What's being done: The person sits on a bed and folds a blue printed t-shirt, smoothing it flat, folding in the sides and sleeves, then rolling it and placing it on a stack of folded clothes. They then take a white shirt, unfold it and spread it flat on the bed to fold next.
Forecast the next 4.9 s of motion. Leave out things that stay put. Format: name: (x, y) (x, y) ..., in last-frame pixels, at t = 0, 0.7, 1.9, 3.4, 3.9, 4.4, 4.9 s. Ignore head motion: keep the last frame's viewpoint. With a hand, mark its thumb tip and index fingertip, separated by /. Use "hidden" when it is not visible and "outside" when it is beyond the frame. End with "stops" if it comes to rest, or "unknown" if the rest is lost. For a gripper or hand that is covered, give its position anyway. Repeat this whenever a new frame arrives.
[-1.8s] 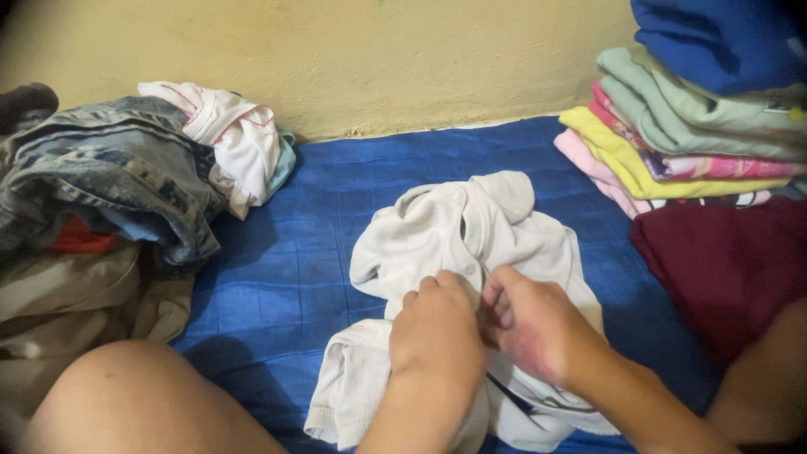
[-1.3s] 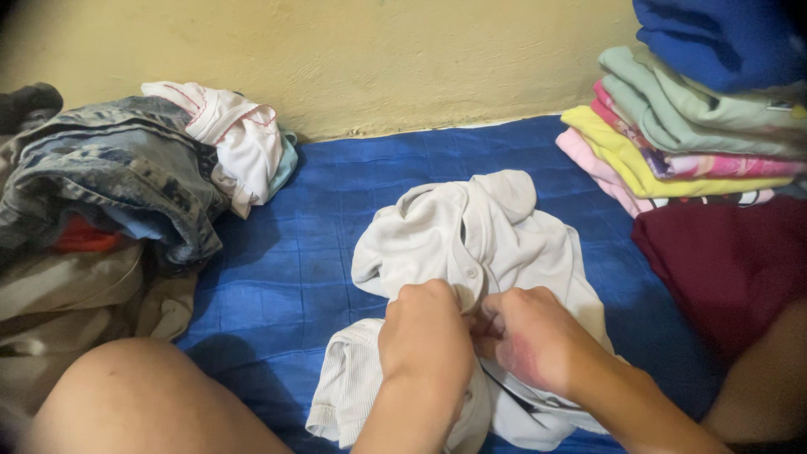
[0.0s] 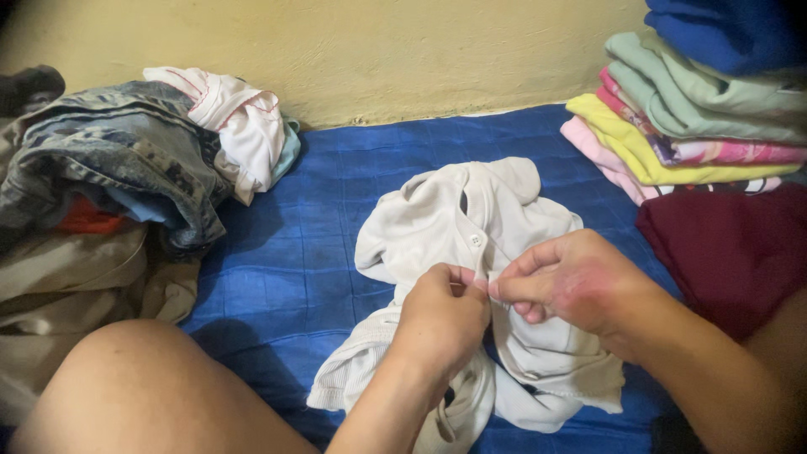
left hand: (482, 284)/(479, 282) (470, 333)/(465, 323) (491, 311)/(495, 294) (460, 248)/(452, 235) (480, 214)/(471, 213) (441, 203)/(435, 201) (455, 221)/(446, 212)
right hand: (489, 283)/(501, 296) (512, 292)/(502, 290) (510, 308)/(502, 277) (472, 252)/(474, 225) (501, 154)/(505, 126) (462, 223)/(456, 201) (483, 208)/(465, 207)

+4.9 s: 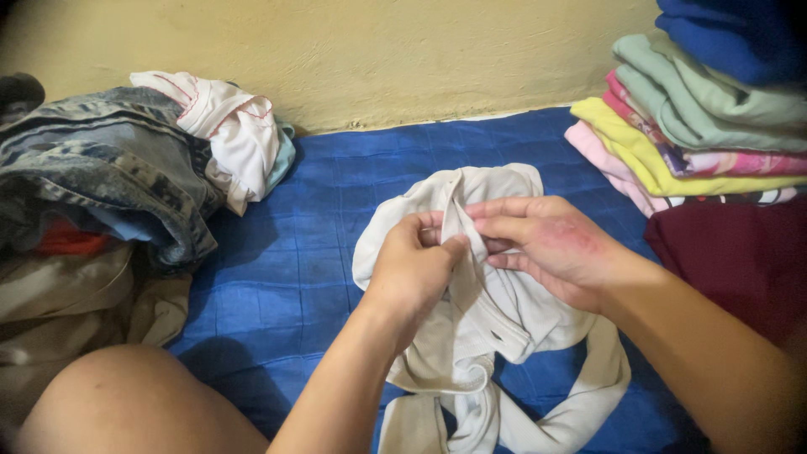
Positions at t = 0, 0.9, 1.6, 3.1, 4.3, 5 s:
white button-up shirt: (477, 306) (478, 311) (482, 310) (483, 310) (502, 323) (507, 279)
left hand: (460, 236)/(450, 225) (470, 251)/(464, 236) (479, 259)/(453, 240) (449, 240)/(438, 239) (429, 275)/(450, 260) (399, 179)/(414, 143)
right hand: (489, 223)/(470, 220) (491, 261)/(483, 275) (481, 249)/(482, 255) (495, 239)/(482, 244) (546, 231)/(519, 238) (597, 157)/(596, 152)

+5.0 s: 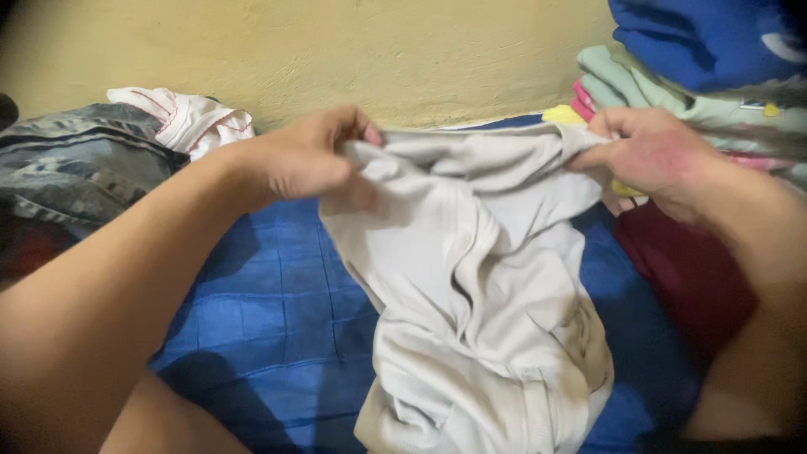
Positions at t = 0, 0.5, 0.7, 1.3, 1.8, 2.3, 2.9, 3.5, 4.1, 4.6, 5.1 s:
white button-up shirt: (482, 284) (485, 298) (479, 276) (493, 320) (539, 97) (447, 260) (400, 296) (428, 296) (415, 291) (424, 301) (418, 299)
left hand: (372, 189)/(387, 155) (348, 252)/(362, 202) (310, 167)/(323, 154) (422, 222)/(454, 266) (347, 30)/(361, 20) (254, 215)/(245, 201) (312, 257)/(296, 271) (338, 265)/(303, 221) (413, 426)/(423, 365) (372, 241)/(343, 207) (326, 195)/(290, 175)
right hand: (563, 163)/(563, 159) (587, 214)/(589, 191) (580, 182)/(570, 171) (545, 286)/(531, 237) (575, 184)/(585, 133) (387, 347)/(403, 302) (515, 264)/(535, 213) (569, 266)/(581, 232) (534, 217)/(532, 222) (492, 207)/(499, 209) (494, 188)/(479, 195)

